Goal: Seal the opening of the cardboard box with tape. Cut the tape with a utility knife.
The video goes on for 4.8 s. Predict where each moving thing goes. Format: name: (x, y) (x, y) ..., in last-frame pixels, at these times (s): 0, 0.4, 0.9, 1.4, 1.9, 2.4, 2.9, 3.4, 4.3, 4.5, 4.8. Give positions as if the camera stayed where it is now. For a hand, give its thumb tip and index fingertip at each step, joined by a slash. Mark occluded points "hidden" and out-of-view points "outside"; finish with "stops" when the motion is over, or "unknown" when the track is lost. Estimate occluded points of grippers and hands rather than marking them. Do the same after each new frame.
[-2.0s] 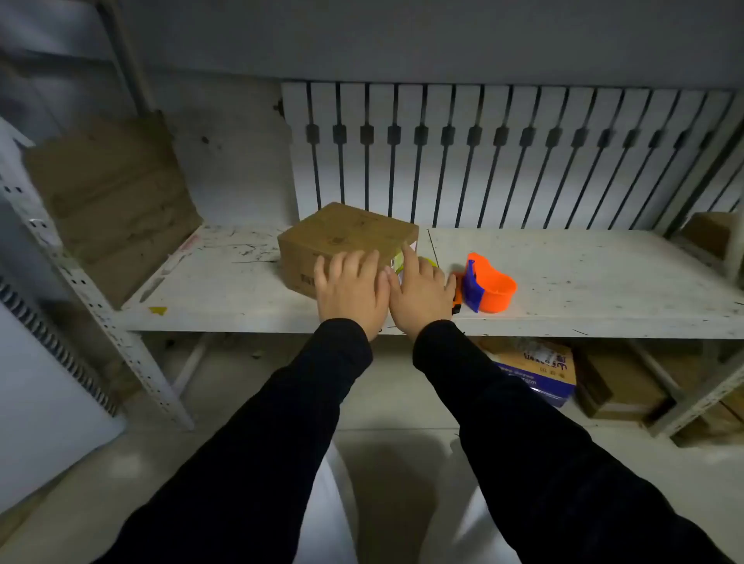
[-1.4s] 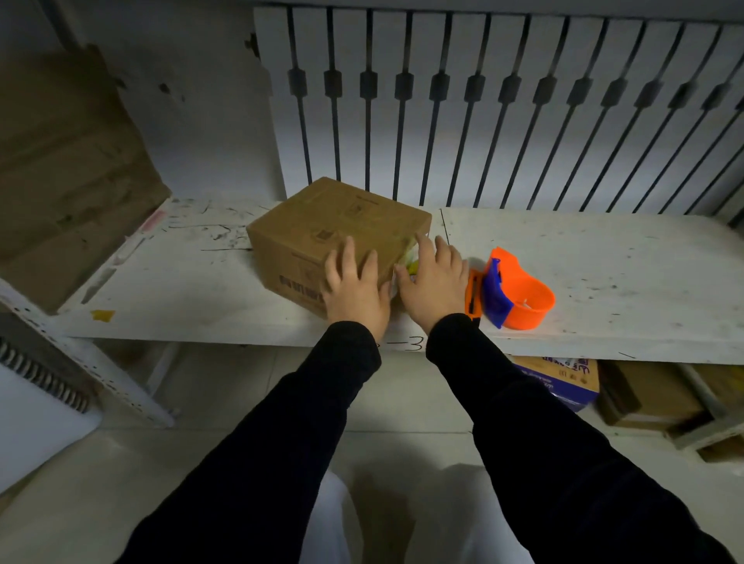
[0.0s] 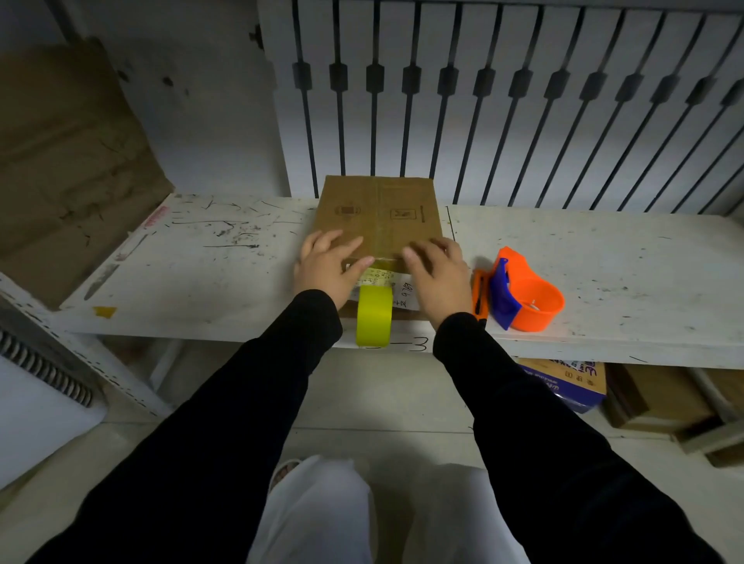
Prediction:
orange utility knife: (480, 297) (479, 282) (471, 295) (469, 266) (457, 271) (444, 269) (421, 264) (426, 272) (432, 264) (432, 261) (447, 268)
left hand: (369, 255)/(356, 234) (397, 239)/(388, 224) (425, 271)/(419, 242) (432, 279)/(417, 241) (418, 308)/(412, 289) (373, 314)/(363, 295) (368, 294)/(356, 292) (361, 281)/(362, 280) stops
right hand: (406, 250)/(415, 242) (469, 299)/(480, 294) (469, 316)/(479, 314) (474, 287)/(464, 285) (472, 282)/(459, 301) (441, 289)/(445, 282) (437, 282)/(430, 265) (442, 288)/(422, 264) (423, 274)/(417, 260) (416, 274)/(414, 262) (435, 279)/(434, 268)

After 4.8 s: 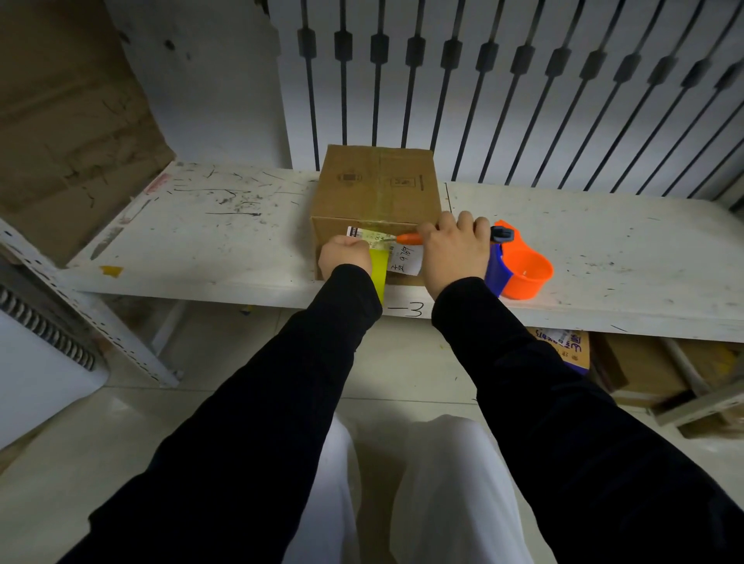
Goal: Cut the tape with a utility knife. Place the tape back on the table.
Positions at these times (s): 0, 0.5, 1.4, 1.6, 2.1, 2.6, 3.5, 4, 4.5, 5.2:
yellow tape roll: (375, 274) (373, 274) (469, 288) (479, 278) (465, 265) (458, 260) (466, 265) stops
orange utility knife: (444, 237) (472, 255) (496, 282) (489, 283) (496, 284) (493, 277) (493, 285) stops
left hand: (360, 242)/(359, 241) (360, 254)/(357, 255) (473, 259)/(462, 250) (485, 264)/(478, 248) (480, 272)/(487, 255) (480, 271)/(481, 265) (458, 224)/(463, 214) (370, 214)/(367, 195) (369, 247)/(364, 201) (416, 232)/(403, 185)
right hand: (433, 241)/(432, 232) (467, 255)/(459, 244) (491, 283)/(480, 277) (490, 293)/(474, 283) (503, 275)/(508, 272) (501, 277)/(495, 278) (470, 229)/(466, 213) (384, 224)/(407, 206) (383, 246)/(407, 212) (419, 236)/(434, 208)

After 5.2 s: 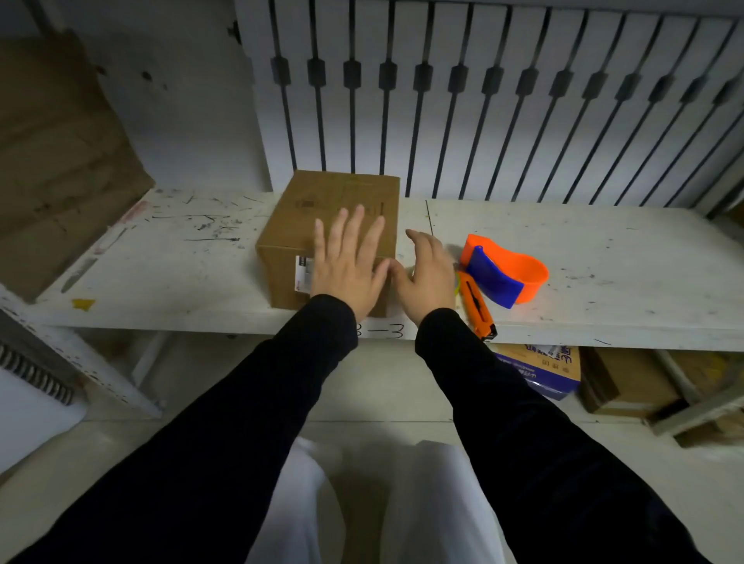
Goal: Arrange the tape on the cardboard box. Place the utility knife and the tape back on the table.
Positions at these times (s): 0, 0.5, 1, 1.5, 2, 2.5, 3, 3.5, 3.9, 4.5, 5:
yellow tape roll: (455, 283) (445, 281) (438, 280) (458, 283) (468, 287) (461, 320) (455, 345) (448, 355) (449, 358) (442, 359) (435, 355)
left hand: (388, 256)/(374, 209) (457, 285)/(460, 262) (446, 295)/(448, 276) (455, 282)/(458, 256) (458, 284)/(460, 251) (471, 290)/(461, 271) (463, 293)/(456, 299) (433, 298)/(449, 324) (425, 295)/(429, 295) (436, 295)/(444, 307) (429, 286)/(425, 303)
right hand: (393, 259)/(408, 230) (472, 278)/(472, 260) (488, 282)/(485, 265) (487, 277)/(485, 261) (484, 275)/(474, 271) (486, 283)/(480, 278) (479, 282)/(470, 283) (450, 307)/(476, 256) (469, 296)/(490, 277) (458, 299)/(457, 292) (450, 305)/(447, 303)

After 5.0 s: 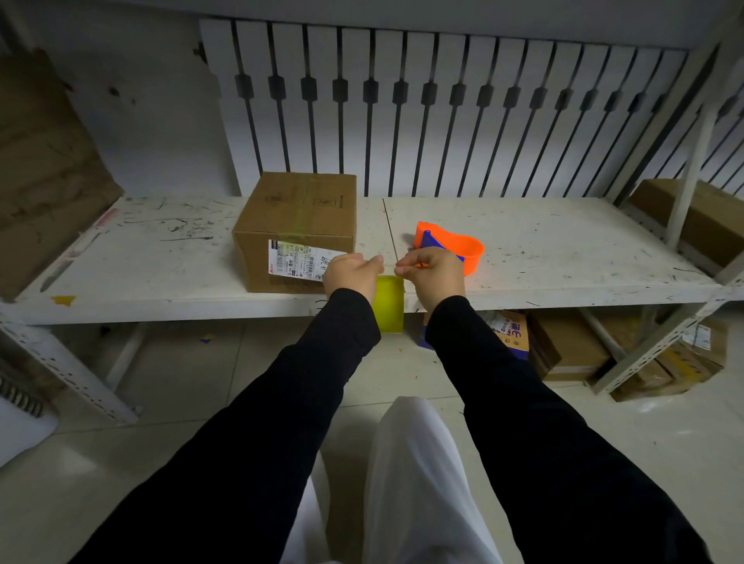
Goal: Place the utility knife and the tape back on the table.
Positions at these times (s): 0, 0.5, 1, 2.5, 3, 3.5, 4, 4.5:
yellow tape roll: (387, 303) (388, 302) (393, 302) (398, 293) (412, 277) (451, 262) (494, 240) (498, 258)
left hand: (379, 251)/(378, 267) (362, 243)/(370, 258) (395, 265)/(395, 261) (396, 271)/(392, 268) (408, 265)/(405, 260) (433, 243)/(430, 245) (457, 247)/(466, 229) (461, 266)/(456, 262)
right hand: (397, 266)/(395, 265) (398, 260)/(396, 262) (399, 263)/(395, 265) (397, 255)/(397, 264) (425, 253)/(418, 236) (449, 268)/(472, 269) (486, 250)/(506, 247) (487, 266)/(495, 264)

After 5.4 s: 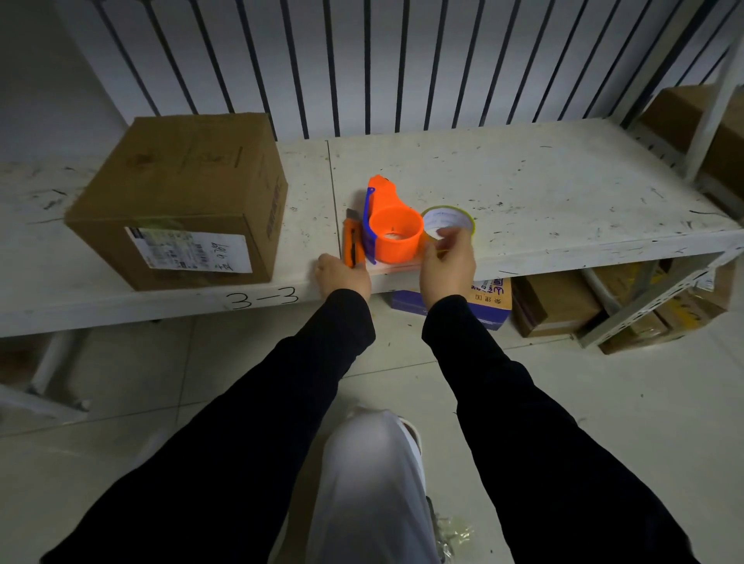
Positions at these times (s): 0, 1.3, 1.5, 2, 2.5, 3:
orange utility knife: (351, 249) (298, 287) (281, 286) (278, 274) (318, 256) (325, 244)
left hand: (363, 260)/(342, 264) (289, 309)/(302, 302) (272, 305)/(292, 302) (288, 283)/(308, 282) (322, 272)/(342, 274) (321, 257)/(326, 262)
right hand: (431, 239)/(438, 233) (299, 296)/(282, 310) (281, 305)/(266, 313) (274, 293)/(274, 295) (330, 260)/(329, 264) (326, 263)/(340, 267)

